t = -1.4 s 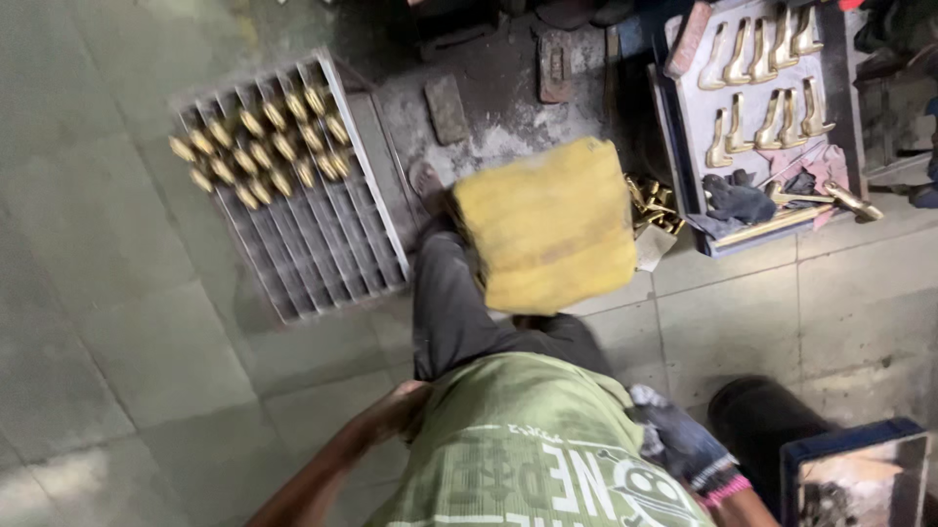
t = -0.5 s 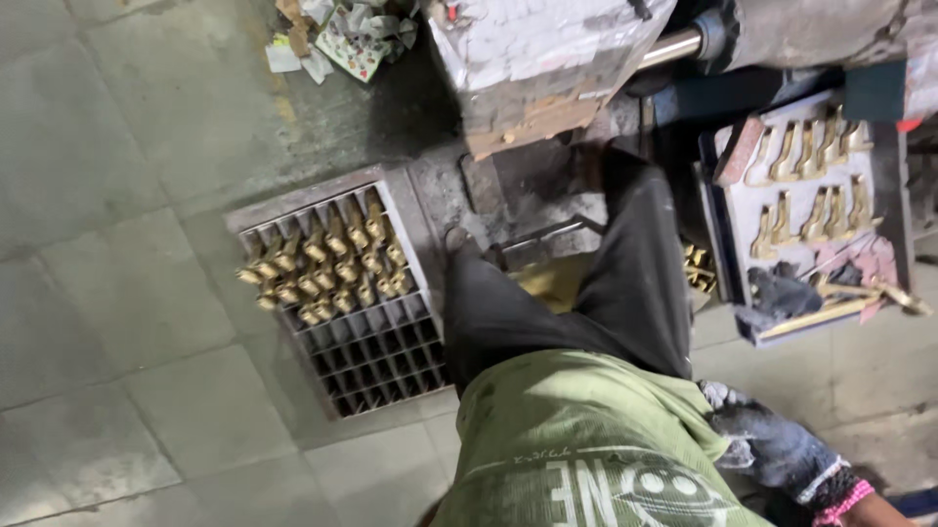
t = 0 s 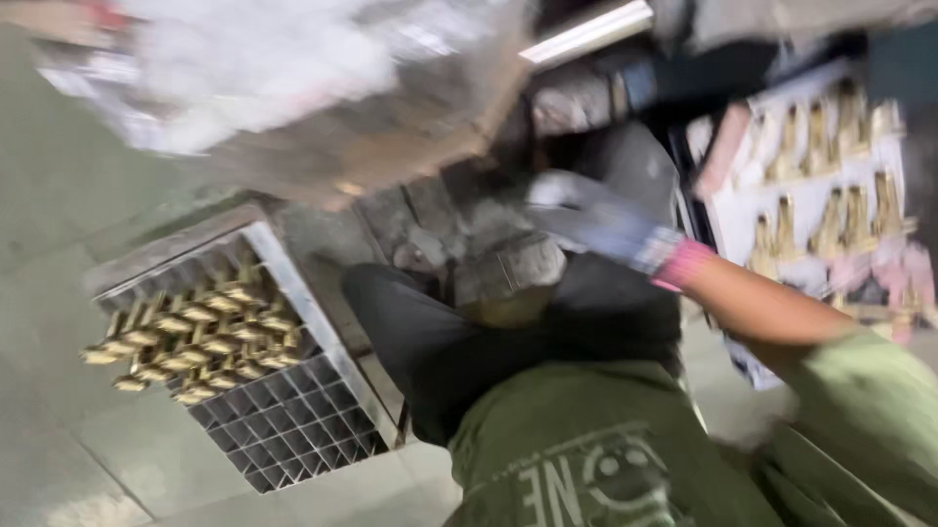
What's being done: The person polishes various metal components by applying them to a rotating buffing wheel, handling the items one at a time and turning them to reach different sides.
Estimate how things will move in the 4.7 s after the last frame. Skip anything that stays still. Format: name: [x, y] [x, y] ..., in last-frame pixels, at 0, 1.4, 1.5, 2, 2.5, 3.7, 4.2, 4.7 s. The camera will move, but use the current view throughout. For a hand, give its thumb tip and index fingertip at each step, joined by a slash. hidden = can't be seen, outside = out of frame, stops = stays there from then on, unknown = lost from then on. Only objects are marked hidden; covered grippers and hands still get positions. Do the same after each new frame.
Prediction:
left hand: [438, 439]/[447, 449] [390, 420]/[395, 418] [380, 411]/[386, 408] [362, 344]/[360, 334] [485, 290]/[488, 279] [505, 291]/[505, 277] [567, 199]/[553, 182] [461, 264]/[457, 247]
right hand: [538, 217]/[544, 226] [753, 136]/[764, 122] [755, 133]/[773, 118] [830, 154]/[787, 177] [751, 187]/[769, 168] [869, 302]/[898, 311] [631, 185]/[617, 177] [891, 148]/[914, 151]

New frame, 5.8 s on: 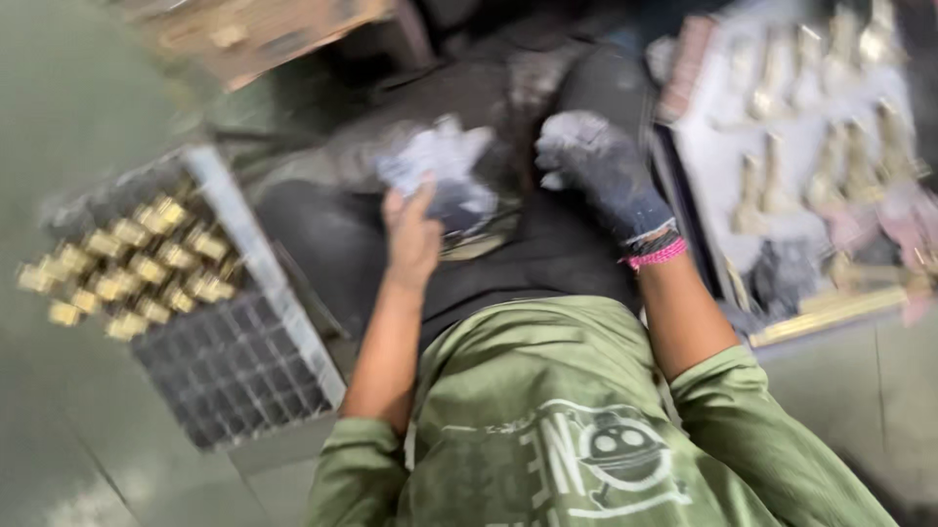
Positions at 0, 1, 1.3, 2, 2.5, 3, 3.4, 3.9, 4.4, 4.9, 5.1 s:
left hand: [429, 198]/[427, 174] [429, 209]/[431, 207] [431, 215]/[419, 218] [415, 222]/[407, 200] [430, 219]/[427, 210] [415, 241]/[418, 207] [399, 240]/[413, 211] [433, 212]/[454, 197] [434, 190]/[450, 177] [388, 172]/[435, 162] [282, 210]/[369, 159]
right hand: [565, 141]/[558, 127] [433, 212]/[432, 202] [426, 214]/[432, 199] [444, 203]/[447, 190] [419, 223]/[429, 212] [418, 238]/[422, 219] [394, 271]/[367, 250] [392, 281]/[378, 276] [397, 290]/[373, 279] [375, 236]/[395, 203] [406, 256]/[393, 239]

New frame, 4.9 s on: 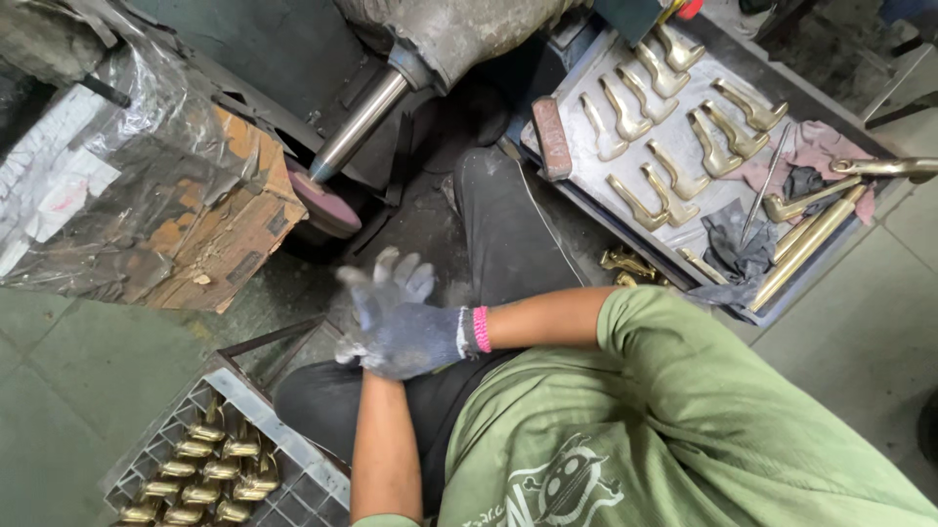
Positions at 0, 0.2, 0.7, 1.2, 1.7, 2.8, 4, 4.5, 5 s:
left hand: [356, 274]/[395, 255] [274, 327]/[332, 266] [313, 349]/[426, 277] [329, 371]/[446, 298] [331, 369]/[440, 295] [442, 342]/[491, 322] [438, 281]/[474, 275] [389, 252]/[423, 252] [361, 316]/[368, 314]
right hand: [363, 330]/[372, 298] [392, 338]/[378, 327] [383, 365]/[378, 372] [398, 372]/[396, 375] [384, 352]/[383, 350] [419, 372]/[404, 359] [404, 333]/[397, 325] [387, 344]/[381, 337] [557, 120]/[553, 121]

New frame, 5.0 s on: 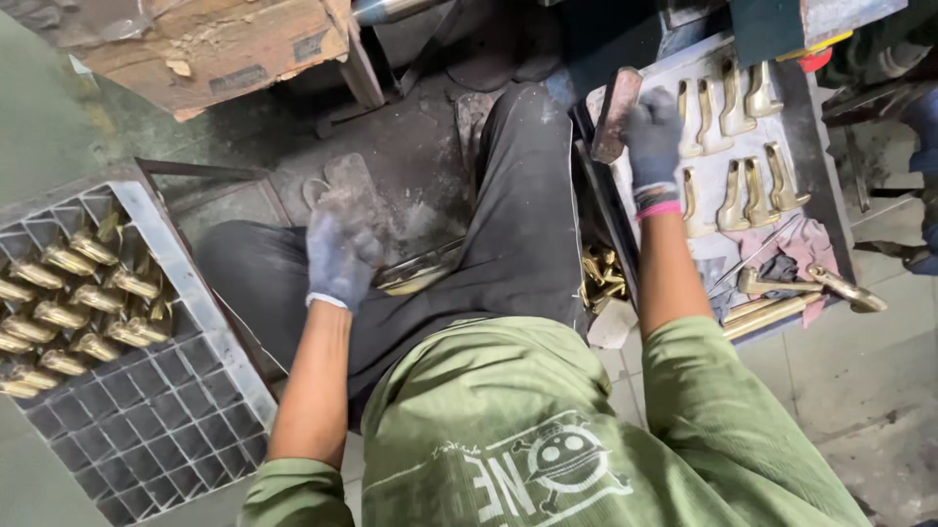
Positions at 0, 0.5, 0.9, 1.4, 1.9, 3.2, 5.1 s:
brass lever handle: [759, 92] [759, 92] [759, 92] [759, 92] [759, 92] [759, 92] [411, 177]
left hand: [333, 199]/[341, 201] [362, 207]/[372, 201] [467, 182]/[483, 178] [453, 149]/[466, 142] [400, 139]/[420, 126] [373, 145]/[399, 126] [450, 145]/[451, 137]
right hand: [623, 112]/[619, 109] [641, 147]/[645, 132] [568, 136]/[586, 136] [114, 278]/[43, 254] [42, 321]/[6, 302] [750, 130]/[745, 139] [715, 95]/[720, 81]

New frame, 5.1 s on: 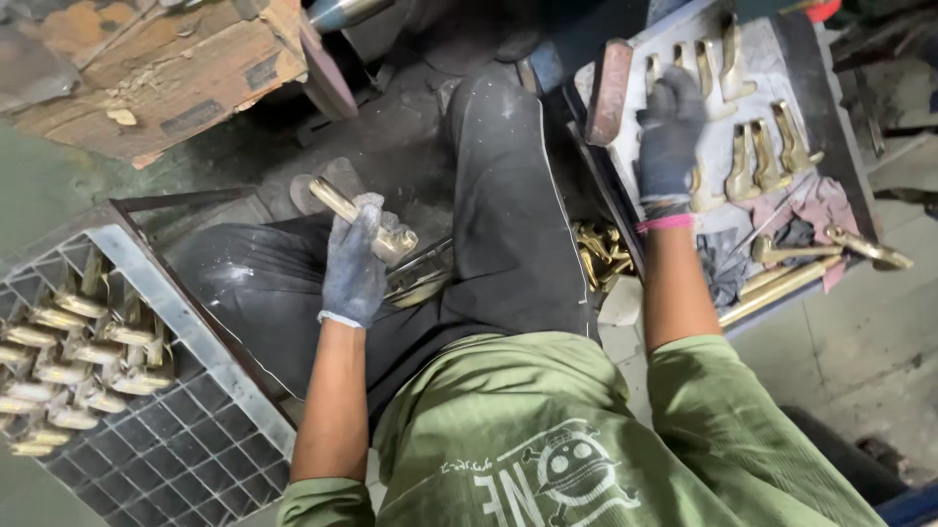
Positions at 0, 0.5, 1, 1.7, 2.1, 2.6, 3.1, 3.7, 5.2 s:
brass lever handle: [361, 221] [359, 228] [397, 177] [413, 161] [367, 152] [383, 134] [388, 145] [368, 145] [386, 122]
left hand: [370, 210]/[372, 199] [370, 220]/[377, 210] [374, 194]/[381, 181] [363, 166]/[386, 171] [309, 158]/[298, 157] [334, 113]/[335, 111] [380, 133]/[351, 111] [296, 173]/[289, 162] [314, 140]/[324, 149]
right hand: [654, 90]/[658, 73] [621, 121]/[612, 104] [435, 181]/[421, 166] [388, 155]/[360, 170] [353, 199]/[347, 200] [337, 160]/[339, 167] [330, 145]/[335, 158] [341, 176]/[341, 175] [360, 187]/[346, 169]

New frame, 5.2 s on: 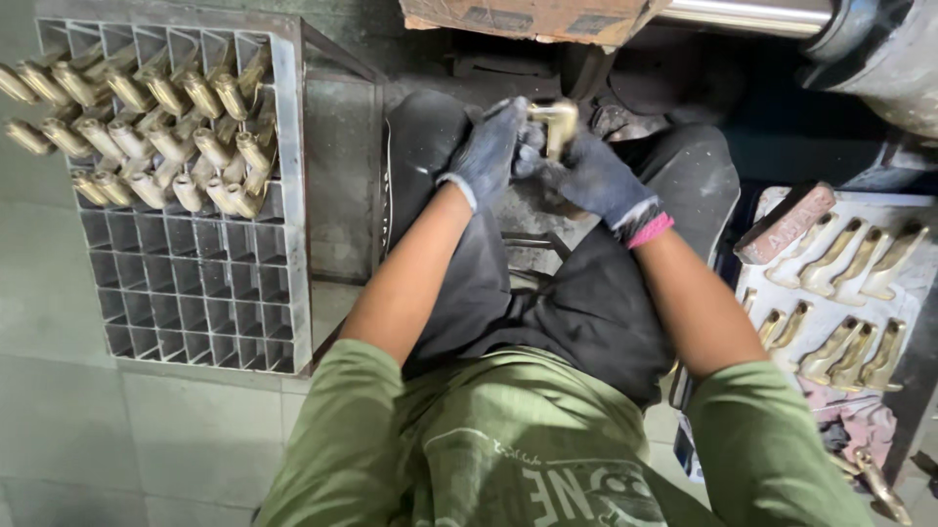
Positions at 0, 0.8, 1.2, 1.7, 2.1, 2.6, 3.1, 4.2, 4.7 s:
brass lever handle: [551, 117] [543, 135] [545, 135] [555, 161] [540, 137] [547, 130] [548, 139] [570, 133] [551, 141]
left hand: [524, 103]/[527, 116] [514, 115]/[522, 136] [527, 111]/[536, 144] [553, 144]/[565, 139] [535, 116]/[557, 123] [542, 116]/[570, 121] [535, 119]/[565, 122] [538, 91]/[550, 112] [511, 102]/[517, 112]
right hand: [541, 172]/[536, 147] [540, 169]/[555, 145] [546, 174]/[555, 177] [557, 194]/[574, 163] [532, 156]/[561, 151] [541, 145]/[566, 143] [542, 152]/[542, 165] [541, 170]/[546, 174] [547, 183]/[550, 185]

